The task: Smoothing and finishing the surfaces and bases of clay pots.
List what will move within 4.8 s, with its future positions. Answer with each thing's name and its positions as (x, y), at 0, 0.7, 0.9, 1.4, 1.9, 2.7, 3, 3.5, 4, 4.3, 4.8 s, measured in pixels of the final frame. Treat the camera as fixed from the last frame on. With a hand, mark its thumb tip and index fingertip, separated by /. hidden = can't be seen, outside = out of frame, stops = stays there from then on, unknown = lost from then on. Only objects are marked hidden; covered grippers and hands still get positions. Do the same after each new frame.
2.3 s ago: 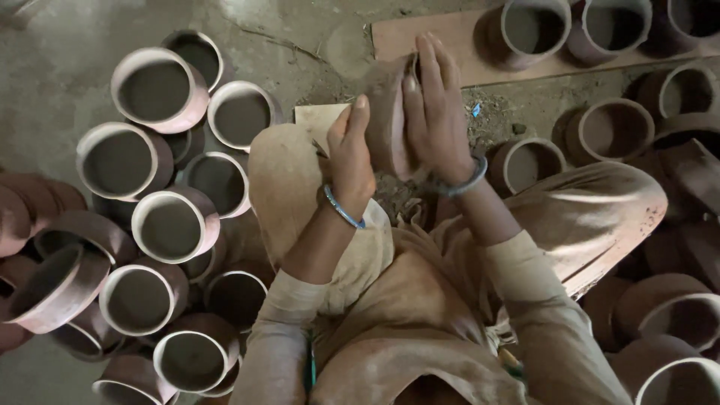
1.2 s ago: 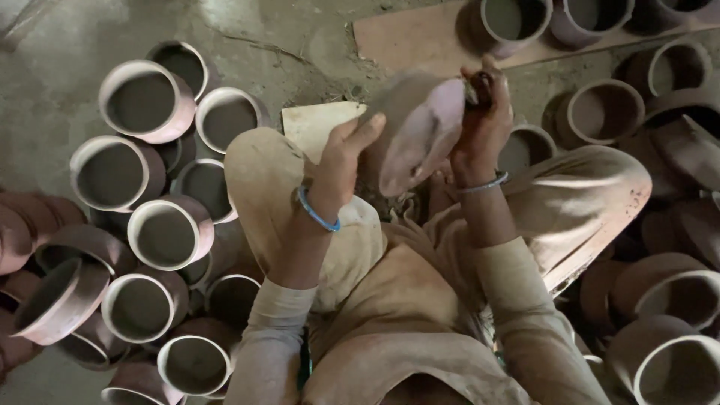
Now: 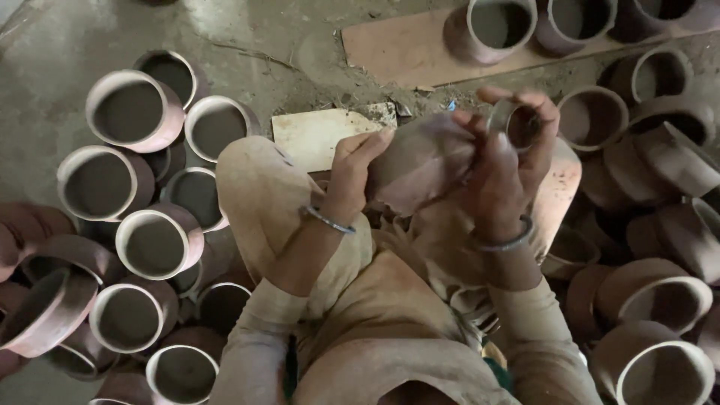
shallow clay pot: (421, 164) (412, 150) (409, 152) (410, 158) (412, 152) (401, 169) (423, 150) (435, 128) (420, 154) (428, 151) (444, 121)
metal ring scraper: (514, 124) (484, 168) (478, 169) (450, 164) (482, 195) (411, 174) (462, 116) (514, 138) (486, 159) (484, 138) (537, 122)
left hand: (382, 133)/(396, 147) (349, 108)/(382, 105) (356, 99)/(390, 102) (366, 100)/(408, 109) (357, 99)/(393, 105) (375, 103)/(401, 106) (372, 97)/(396, 106) (358, 122)/(384, 104) (377, 101)/(400, 106) (383, 97)/(400, 102) (364, 125)/(389, 111)
right hand: (499, 132)/(523, 94) (468, 177)/(497, 140) (455, 181)/(484, 140) (435, 190)/(437, 133) (456, 206)/(486, 170) (407, 199)/(392, 149) (441, 157)/(435, 111) (511, 144)/(517, 120) (459, 179)/(481, 125) (452, 156)/(467, 103) (534, 126)/(530, 104)

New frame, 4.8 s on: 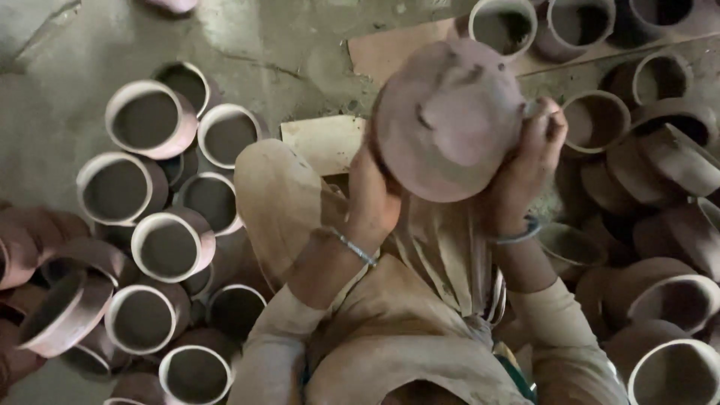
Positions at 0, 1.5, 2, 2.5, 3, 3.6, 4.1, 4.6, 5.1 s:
shallow clay pot: (447, 120) (421, 159) (418, 164) (414, 163) (413, 157) (426, 147) (419, 156) (419, 153) (423, 151)
metal ring scraper: (538, 119) (515, 169) (492, 172) (461, 170) (485, 168) (511, 167) (479, 166) (467, 153) (480, 167)
left hand: (368, 126)/(393, 113) (374, 104)/(393, 119) (378, 111)/(398, 133) (385, 107)/(407, 124) (373, 103)/(397, 118) (371, 98)/(395, 95) (375, 102)/(394, 113) (380, 101)/(406, 106) (377, 100)/(399, 106)
right hand: (535, 123)/(531, 103) (490, 183)/(515, 143) (472, 185)/(497, 140) (441, 197)/(446, 145) (467, 182)/(488, 133) (485, 186)/(508, 142) (464, 186)/(480, 138) (442, 180)/(453, 132) (453, 174)/(485, 134)

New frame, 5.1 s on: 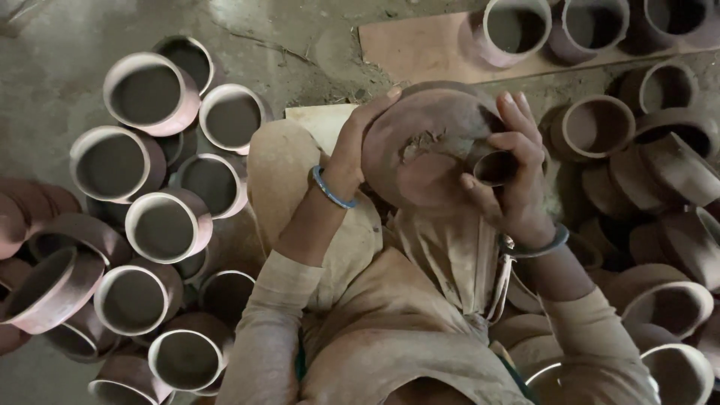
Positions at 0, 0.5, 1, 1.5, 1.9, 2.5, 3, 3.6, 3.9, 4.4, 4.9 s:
shallow clay pot: (433, 146) (429, 153) (425, 157) (428, 152) (437, 146) (429, 158) (447, 155) (436, 155) (430, 160) (431, 162) (446, 157)
metal ring scraper: (493, 165) (467, 160) (449, 153) (403, 168) (506, 173) (453, 163) (515, 191) (481, 163) (467, 160) (457, 157) (527, 163)
left hand: (388, 91)/(410, 98) (398, 94)/(426, 97) (396, 89)/(419, 99) (396, 87)/(433, 98) (394, 90)/(415, 98) (408, 95)/(427, 106) (407, 93)/(427, 100) (406, 94)/(428, 103) (409, 94)/(431, 107) (415, 92)/(434, 107) (416, 87)/(436, 99)
right hand: (464, 172)/(501, 132) (448, 186)/(463, 129) (438, 186)/(434, 129) (398, 189)/(394, 140) (485, 181)/(514, 144) (437, 190)/(440, 132) (485, 190)/(521, 162) (457, 184)/(476, 130) (448, 190)/(453, 131) (445, 193)/(435, 141) (498, 180)/(522, 142)

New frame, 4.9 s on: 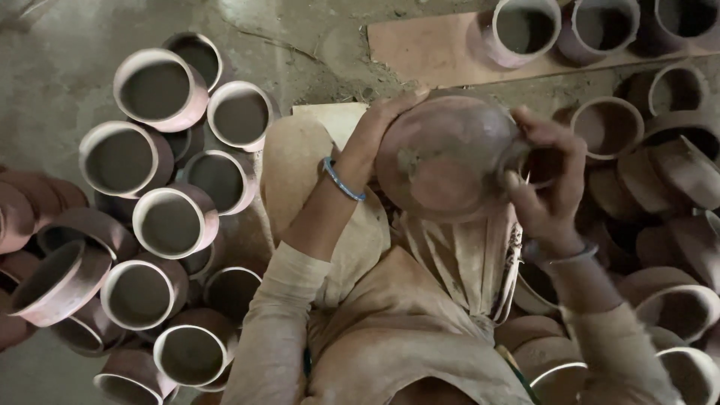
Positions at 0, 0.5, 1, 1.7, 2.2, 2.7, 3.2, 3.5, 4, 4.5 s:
shallow clay pot: (448, 159) (445, 157) (438, 166) (444, 160) (448, 160) (443, 161) (444, 161) (441, 161) (449, 158) (404, 97)
metal ring scraper: (529, 165) (512, 164) (447, 157) (506, 174) (525, 134) (496, 125) (495, 125) (488, 117) (538, 115) (499, 79)
left hand: (418, 89)/(438, 101) (414, 94)/(432, 109) (416, 98)/(431, 116) (407, 97)/(428, 106) (411, 96)/(433, 108) (411, 96)/(434, 105) (413, 96)/(433, 106) (414, 98)/(436, 107) (409, 95)/(432, 104) (349, 78)/(366, 76)
right hand: (500, 183)/(524, 145) (486, 175)/(511, 134) (431, 186)/(430, 133) (484, 182)/(515, 144) (483, 151)/(505, 112) (449, 158)/(485, 92) (452, 157)/(476, 84) (437, 152)/(476, 78) (498, 147)/(529, 83) (474, 99)/(512, 40)

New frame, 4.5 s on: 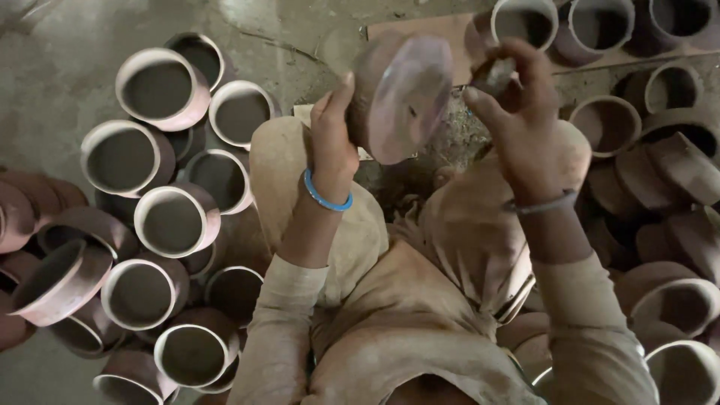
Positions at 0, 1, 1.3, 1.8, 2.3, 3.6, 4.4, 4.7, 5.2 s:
shallow clay pot: (401, 97) (388, 89) (382, 83) (395, 97) (390, 88) (385, 82) (382, 75) (355, 77) (206, 171)
metal ring scraper: (494, 77) (452, 63) (391, 125) (423, 90) (421, 80) (435, 128) (428, 128) (413, 150) (440, 154)
left hand: (345, 78)/(362, 77) (317, 83)/(345, 74) (313, 84)/(335, 72) (331, 85)/(357, 79) (324, 85)/(348, 77) (310, 81)/(336, 71) (307, 87)/(322, 64) (293, 90)/(308, 74) (214, 136)/(207, 147)
right hand: (470, 97)/(506, 38) (434, 71)/(458, 41) (369, 150)/(399, 95) (397, 110)/(432, 55) (401, 92)/(437, 53) (417, 150)/(440, 105) (405, 139)/(439, 100) (387, 179)/(409, 138) (426, 162)/(432, 135)

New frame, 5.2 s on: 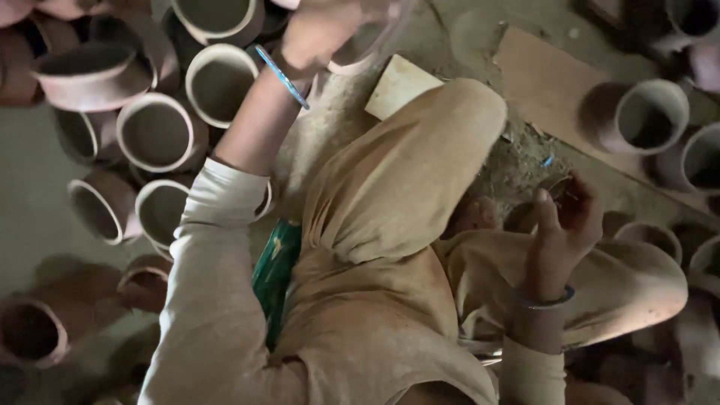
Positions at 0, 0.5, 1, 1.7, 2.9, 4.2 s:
shallow clay pot: (366, 39) (317, 130) stops
metal ring scraper: (562, 197) (548, 199) (558, 208) (563, 214) (596, 150) (479, 133)
round clay pot: (644, 117) (644, 117) (644, 117) (644, 117) (664, 92) (481, 68)
left hand: (388, 11)/(368, 17) (339, 144)/(337, 134) (324, 162)/(323, 161) (351, 139)/(326, 97) (468, 144)/(455, 110) (443, 109)/(432, 89)
right hand: (543, 193)/(572, 175) (525, 192)/(544, 172) (538, 201)/(557, 187) (545, 212)/(574, 196) (580, 151)/(590, 146) (463, 146)/(471, 127)

